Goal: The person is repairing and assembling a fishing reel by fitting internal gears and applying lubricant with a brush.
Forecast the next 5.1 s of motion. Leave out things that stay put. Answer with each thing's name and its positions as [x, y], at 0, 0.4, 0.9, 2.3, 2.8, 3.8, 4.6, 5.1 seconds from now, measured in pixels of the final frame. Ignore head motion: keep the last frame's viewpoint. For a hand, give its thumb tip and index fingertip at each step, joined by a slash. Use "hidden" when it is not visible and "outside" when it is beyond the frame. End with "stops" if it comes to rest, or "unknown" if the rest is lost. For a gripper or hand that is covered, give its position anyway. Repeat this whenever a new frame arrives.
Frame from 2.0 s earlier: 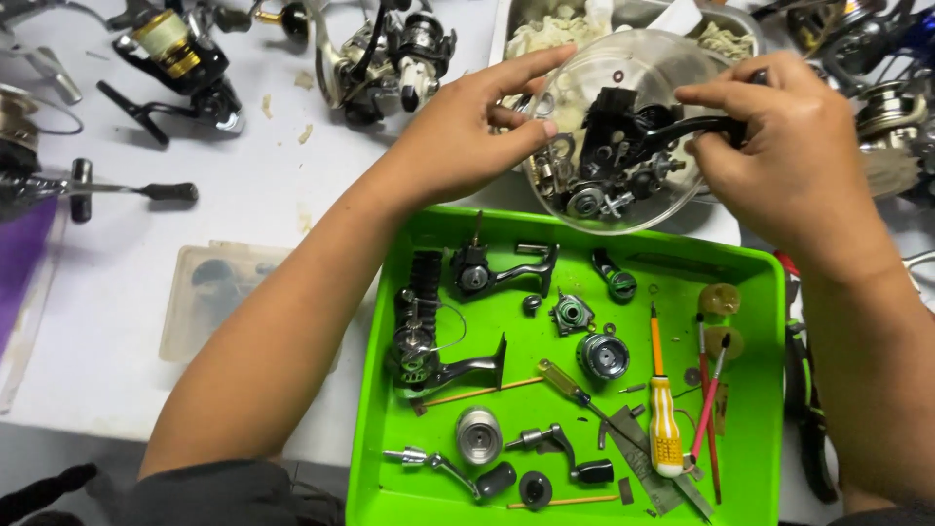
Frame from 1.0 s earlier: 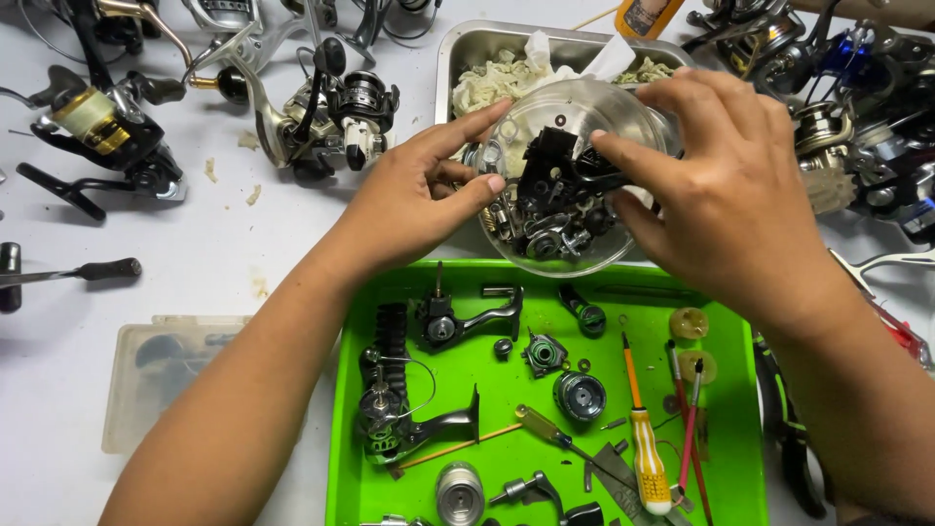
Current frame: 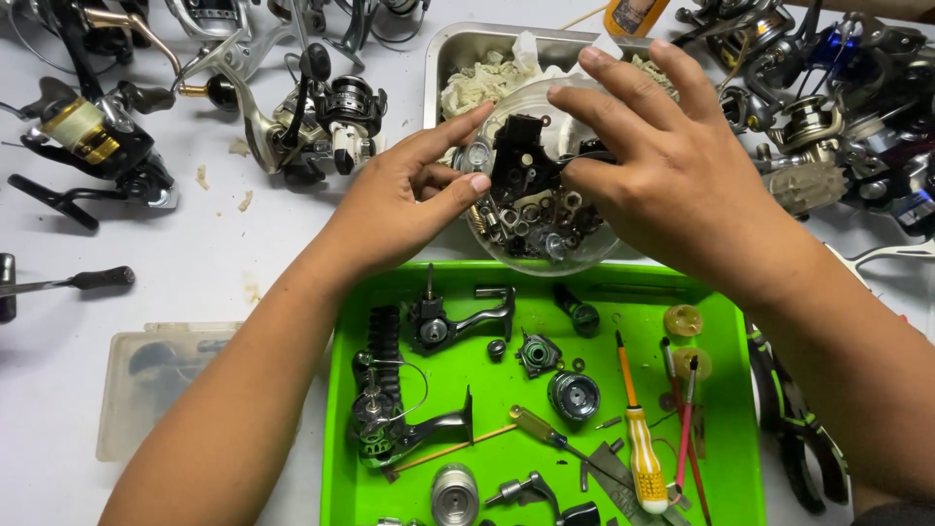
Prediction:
clear round plastic container of parts: [554, 175] [551, 174] [550, 175] [549, 173] [549, 174] [549, 174] [548, 175] [527, 178]
black reel body frame: [526, 161] [523, 168] [525, 166] [528, 163] [530, 168] [528, 174] [516, 177] [498, 184]
left hand: [483, 183]/[488, 105] [483, 182]/[486, 105] [483, 181]/[486, 104] [482, 185]/[485, 106] [481, 183]/[485, 106] [480, 181]/[480, 108] [476, 182]/[513, 120] [466, 189]/[509, 131]
right hand: [592, 159]/[592, 182] [577, 202]/[591, 213] [587, 206]/[580, 206] [575, 208]/[566, 207] [575, 215]/[571, 216] [623, 205]/[633, 203] [562, 180]/[556, 146] [505, 142]/[501, 126]

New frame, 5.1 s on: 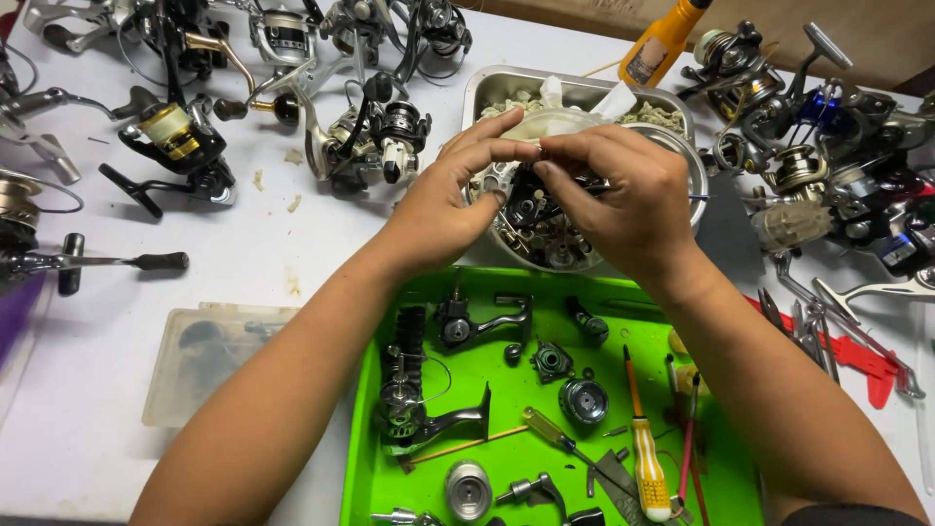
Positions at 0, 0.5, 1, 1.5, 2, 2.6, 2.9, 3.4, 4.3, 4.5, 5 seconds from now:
black reel body frame: [526, 197] [523, 196] [532, 193] [538, 184] [545, 172] [536, 184] [539, 172] [536, 183] [508, 189] stops
left hand: [497, 200]/[540, 152] [496, 203]/[540, 155] [492, 203]/[546, 153] [502, 198]/[506, 119] [495, 209]/[524, 125] [494, 209]/[526, 124] [489, 213]/[526, 126] [493, 210]/[529, 122] [504, 200]/[501, 124] stops
right hand: [537, 159]/[536, 145] [540, 157]/[544, 146] [549, 163]/[552, 149] [555, 218]/[554, 186] [576, 186]/[581, 177] [549, 230]/[542, 223] [538, 264]/[524, 252] [552, 254]/[539, 239] [506, 241]/[519, 243] [507, 238]/[524, 238] [509, 234]/[513, 235]

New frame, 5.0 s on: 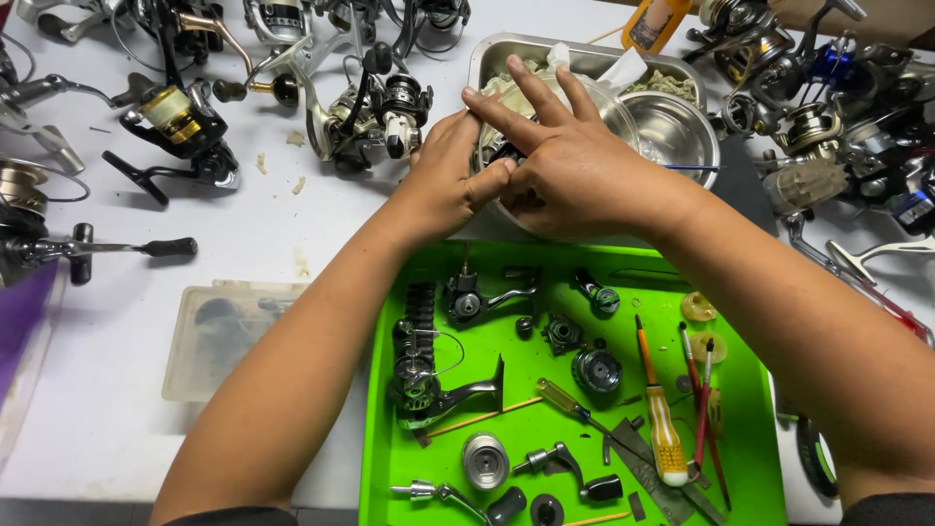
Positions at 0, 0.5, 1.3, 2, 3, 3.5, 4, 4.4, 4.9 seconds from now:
black reel body frame: [505, 153] [510, 151] [554, 137] stops
small metal ball bearing: hidden hidden [562, 153] [553, 149] [585, 150] [591, 154] [587, 160] [597, 165] [561, 158]
left hand: [515, 164]/[500, 97] [514, 162]/[499, 105] [506, 127]/[514, 75] [543, 167]/[536, 159] [532, 168]/[532, 154] [512, 128]/[519, 130] [505, 119]/[517, 123] [533, 141]/[532, 139] [546, 147]/[539, 150]
right hand: [513, 205]/[518, 207] [514, 204]/[503, 203] [563, 158]/[565, 164] [562, 153]/[561, 155] [590, 155]/[593, 156] [599, 155]/[605, 162] [594, 161]/[603, 173] [613, 169]/[618, 173] [571, 167]/[574, 158]

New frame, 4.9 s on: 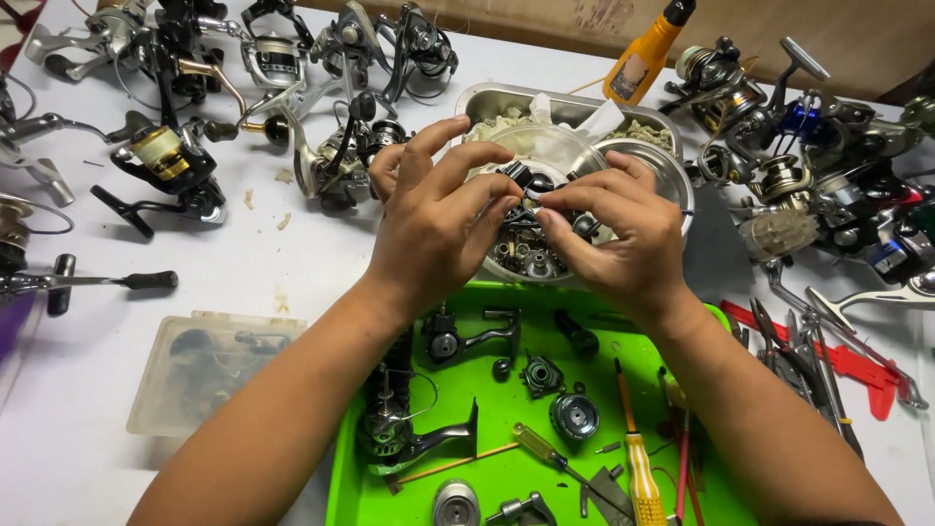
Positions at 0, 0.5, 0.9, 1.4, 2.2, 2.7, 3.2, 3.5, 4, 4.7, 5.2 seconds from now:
small metal ball bearing: [532, 205] [545, 203] [540, 202] [533, 215] [538, 219] [534, 211] [555, 196] [556, 196] [547, 200] stops
left hand: [517, 194]/[510, 197] [517, 199]/[519, 174] [529, 215]/[533, 198] [528, 217]/[530, 212] [531, 219]/[534, 216] [529, 213]/[529, 206] [513, 223]/[513, 221] [511, 225]/[512, 222] [511, 202]/[519, 190] [532, 211]/[537, 199] [536, 213]/[543, 203]
right hand: [542, 213]/[545, 205] [551, 202]/[552, 203] [547, 206]/[548, 204] [538, 215]/[539, 214] [542, 216]/[541, 221] [541, 213]/[540, 212] [559, 197]/[554, 193] [560, 197]/[555, 193] [553, 206]/[550, 192] [540, 211]/[546, 199] [538, 211]/[544, 201]

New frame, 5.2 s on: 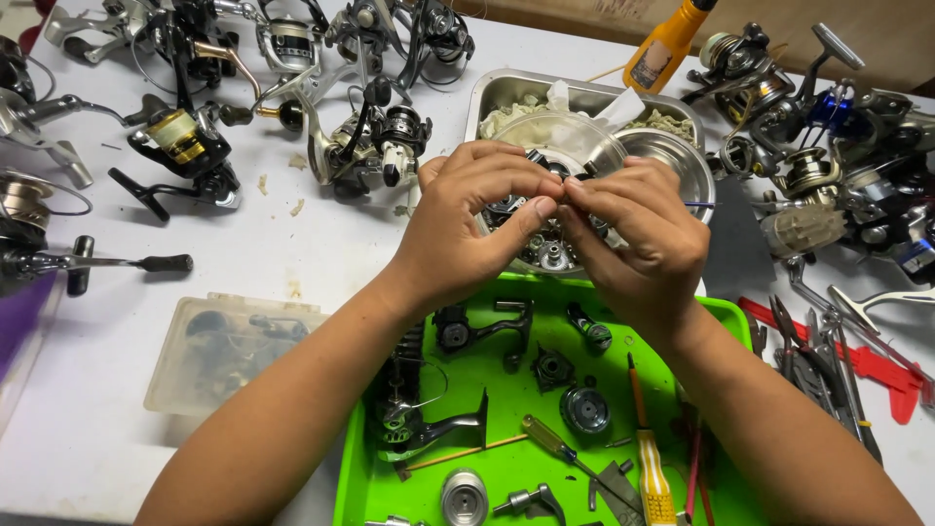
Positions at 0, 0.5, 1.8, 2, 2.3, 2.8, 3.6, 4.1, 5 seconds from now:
dark gray reel body with shaft: [466, 330] [466, 330] [472, 331] [468, 323] [463, 323] [520, 324] [519, 325] [518, 333] [519, 333]
small metal ball bearing: [562, 193] [566, 197] [621, 277] [622, 321] [626, 325] [589, 340] [533, 334] stops
left hand: [553, 205]/[561, 194] [558, 209]/[566, 196] [465, 314]/[426, 284] [476, 318]/[435, 278] [472, 321]/[440, 276] [524, 339]/[499, 296] [528, 349]/[502, 313] [526, 354]/[501, 322] [527, 353]/[508, 320]
right hand: [556, 203]/[562, 193] [557, 204]/[571, 190] [613, 276]/[625, 273] [612, 325]/[622, 316] [616, 331]/[626, 318] [581, 350]/[590, 328] [530, 358]/[538, 333] [525, 349]/[527, 328] [531, 343]/[534, 331]

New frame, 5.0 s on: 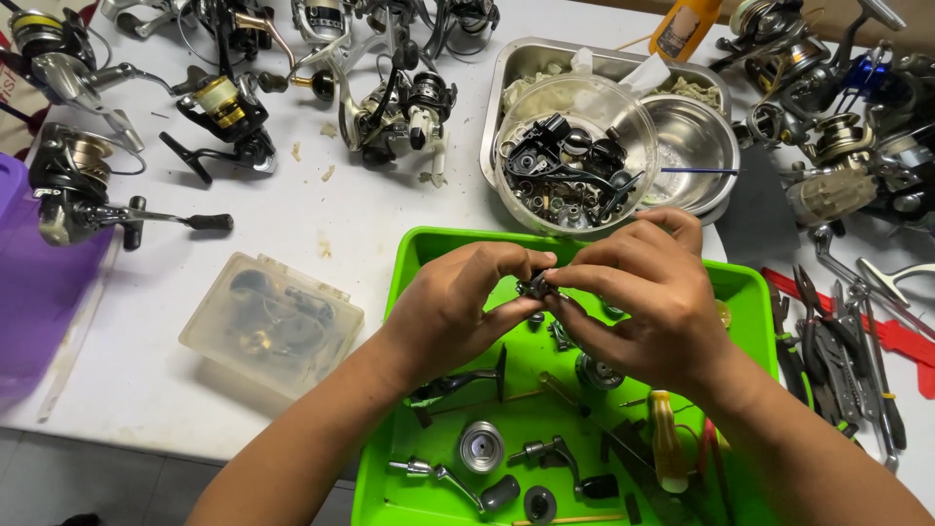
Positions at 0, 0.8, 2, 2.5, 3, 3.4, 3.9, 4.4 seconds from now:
dark gray reel body with shaft: [536, 286] [534, 288] [535, 293] [531, 288] [531, 291] [533, 289] [521, 276] [496, 245]
small metal ball bearing: [548, 286] [547, 287] [548, 291] [571, 292] [570, 290] [573, 292] [688, 253] [650, 339]
left hand: [544, 305]/[526, 270] [545, 305]/[531, 271] [540, 296]/[538, 267] [542, 298]/[532, 264] [544, 296]/[543, 273] [543, 294]/[545, 283] [534, 283]/[525, 254] [506, 255]/[489, 210]
right hand: [548, 293]/[551, 280] [544, 296]/[561, 286] [551, 286]/[561, 286] [574, 290]/[585, 290] [576, 290]/[584, 288] [575, 290]/[586, 292] [695, 265]/[687, 246] [658, 345]/[657, 336]

